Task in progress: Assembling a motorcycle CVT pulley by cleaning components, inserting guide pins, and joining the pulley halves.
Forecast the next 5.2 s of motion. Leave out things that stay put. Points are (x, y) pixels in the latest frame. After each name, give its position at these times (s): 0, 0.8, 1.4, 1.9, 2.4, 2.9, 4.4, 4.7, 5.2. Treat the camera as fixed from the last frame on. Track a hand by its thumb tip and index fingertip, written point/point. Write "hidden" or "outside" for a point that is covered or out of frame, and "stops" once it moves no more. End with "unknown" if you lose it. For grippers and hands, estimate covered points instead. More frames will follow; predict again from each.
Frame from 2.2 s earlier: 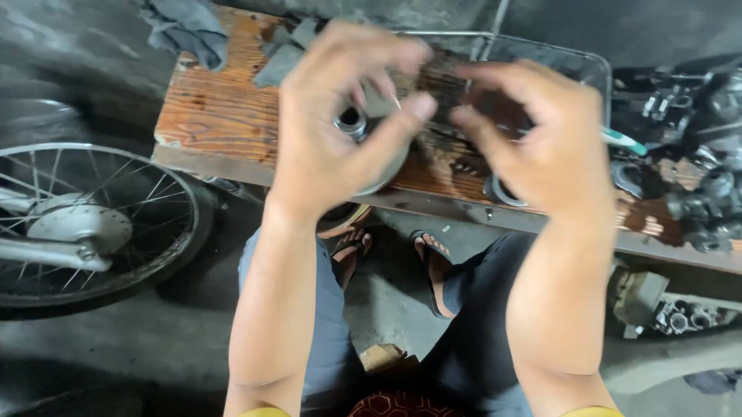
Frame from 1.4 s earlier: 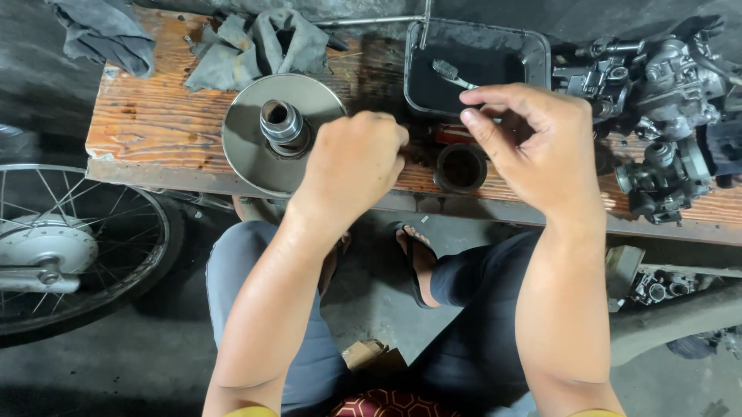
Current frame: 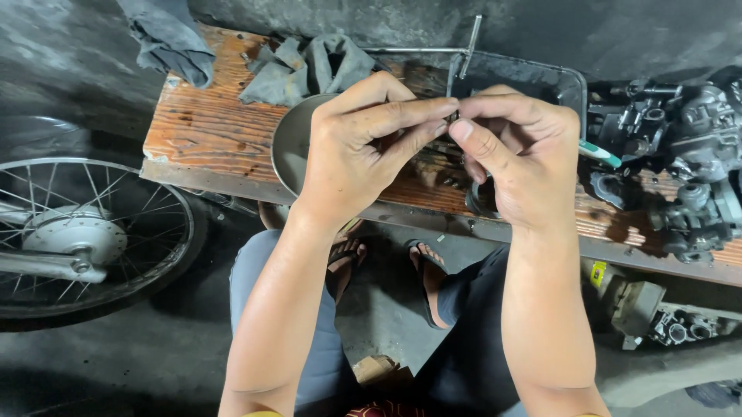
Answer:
light gray-green rag: (307, 67) (308, 65) (282, 67) (286, 63) (285, 60) (282, 54) (296, 63) stops
small metal guide pin: (453, 117) (364, 78) (300, 50) (282, 44) (274, 48) (323, 94) (327, 166) stops
left hand: (443, 121)/(450, 103) (272, 65)/(260, 48) (269, 50)/(282, 45) (278, 53)/(276, 41) (272, 47)/(262, 37) (253, 50)/(246, 32) (325, 171)/(322, 170) stops
right hand: (457, 125)/(458, 112) (366, 86)/(369, 75) (301, 57)/(301, 48) (280, 51)/(280, 41) (268, 55)/(268, 45) (328, 99)/(327, 94) (331, 168)/(335, 165) stops

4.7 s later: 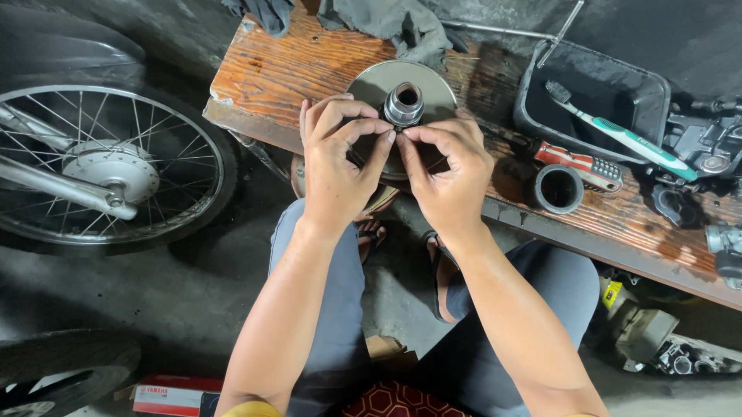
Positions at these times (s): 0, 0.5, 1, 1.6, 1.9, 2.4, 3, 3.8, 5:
right hand: (401, 134)/(408, 131) (400, 139)/(405, 137) (403, 141)/(405, 136) (405, 144)/(403, 137) (406, 147)/(405, 134) (407, 149)/(406, 137) (412, 149)/(408, 137) (420, 145)/(423, 119) (419, 139)/(427, 117)

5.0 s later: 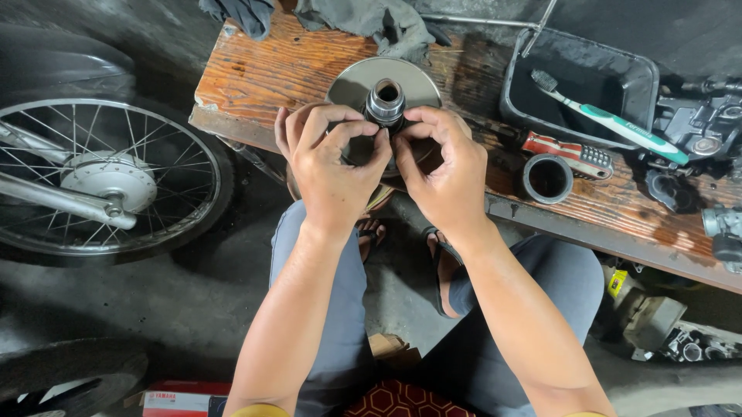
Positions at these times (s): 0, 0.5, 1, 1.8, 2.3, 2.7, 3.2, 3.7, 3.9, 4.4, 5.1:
left hand: (380, 129)/(373, 134) (379, 130)/(376, 134) (381, 132)/(374, 137) (381, 131)/(374, 135) (380, 131)/(375, 135) (377, 129)/(380, 135) (382, 126)/(383, 80) (385, 135)/(386, 73) (383, 125)/(383, 74) (424, 107)/(404, 83) (469, 165)/(470, 170)
right hand: (401, 136)/(407, 114) (402, 136)/(407, 117) (402, 137)/(407, 114) (402, 138)/(406, 117) (401, 138)/(406, 115) (400, 137)/(406, 115) (396, 141)/(401, 105) (396, 144)/(403, 102) (398, 146)/(404, 101) (503, 118)/(505, 98) (583, 140)/(584, 131)

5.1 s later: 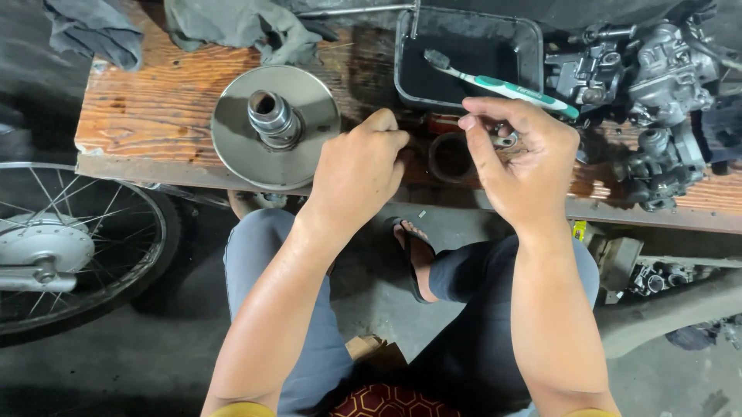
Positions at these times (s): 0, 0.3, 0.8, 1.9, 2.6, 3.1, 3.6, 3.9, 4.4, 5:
light gray-green rag: (241, 25) (241, 25) (241, 25) (244, 14) (258, 21) (257, 22) (248, 13) (255, 17) (245, 16) (251, 11)
small metal guide pin: hidden hidden (403, 122) (280, 44) (271, 23) (268, 16) (269, 17) (270, 17) (268, 13) (272, 22)
left hand: (383, 158)/(384, 163) (381, 148)/(385, 154) (390, 129)/(401, 117) (222, 1)/outside (252, 16)/(255, 6) (242, 3)/(262, 9) (249, 4)/(259, 9) (248, 7)/outside outside (257, 12)/outside
right hand: (467, 116)/(466, 108) (460, 117)/(458, 106) (400, 133)/(413, 121) (286, 54)/(286, 38) (267, 31)/(271, 19) (266, 26)/(278, 17) (268, 30)/(271, 12) (273, 31)/(275, 13) (272, 22)/(277, 15) (272, 31)/(275, 18)

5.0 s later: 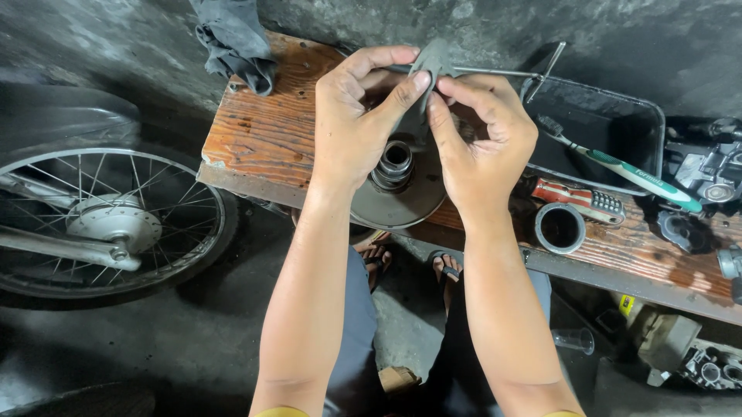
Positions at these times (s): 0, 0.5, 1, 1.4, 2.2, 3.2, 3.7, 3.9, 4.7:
light gray-green rag: (424, 79) (421, 80) (421, 85) (428, 78) (431, 72) (397, 62) (372, 79) stops
small metal guide pin: (435, 87) (434, 86) (437, 88) (430, 98) (440, 87) (450, 91) (458, 102) (453, 107) (451, 157)
left hand: (427, 79)/(416, 55) (426, 82)/(412, 51) (424, 81)/(415, 56) (424, 88)/(422, 66) (425, 85)/(425, 60) (377, 22)/(370, 15) (455, 98)/(462, 93) (452, 106)/(459, 104) (422, 156)/(374, 155)
right hand: (431, 94)/(439, 85) (431, 95)/(438, 82) (437, 93)/(444, 91) (425, 101)/(432, 96) (437, 97)/(452, 84) (441, 97)/(458, 89) (445, 103)/(460, 104) (442, 115)/(458, 113) (447, 160)/(453, 158)

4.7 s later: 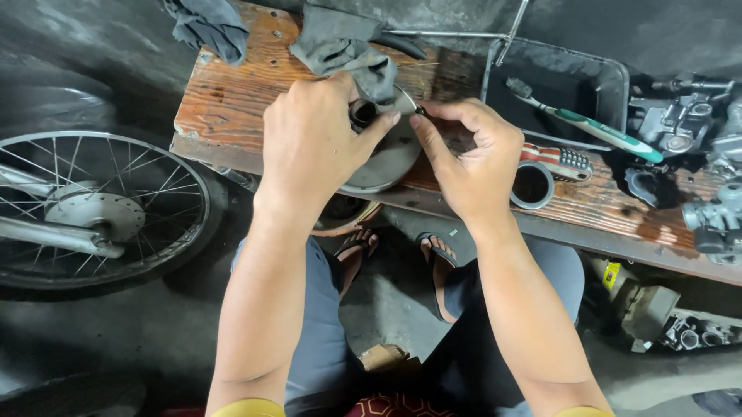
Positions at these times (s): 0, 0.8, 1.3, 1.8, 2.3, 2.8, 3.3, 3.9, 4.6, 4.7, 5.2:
small metal guide pin: (419, 111) (421, 113) (389, 143) (369, 150) (367, 147) stops
left hand: (393, 116)/(346, 116) (383, 132)/(369, 96) (371, 129)/(378, 97) (364, 132)/(346, 106) (358, 154)/(358, 154) (355, 149)/(353, 151) (360, 150)/(357, 155) (360, 152)/(362, 151) (355, 148)/(351, 162) (352, 145)/(345, 168) (355, 141)/(335, 175)
right hand: (414, 115)/(420, 112) (417, 118)/(423, 114) (381, 154)/(397, 143) (362, 159)/(381, 150) (370, 148)/(374, 148) stops

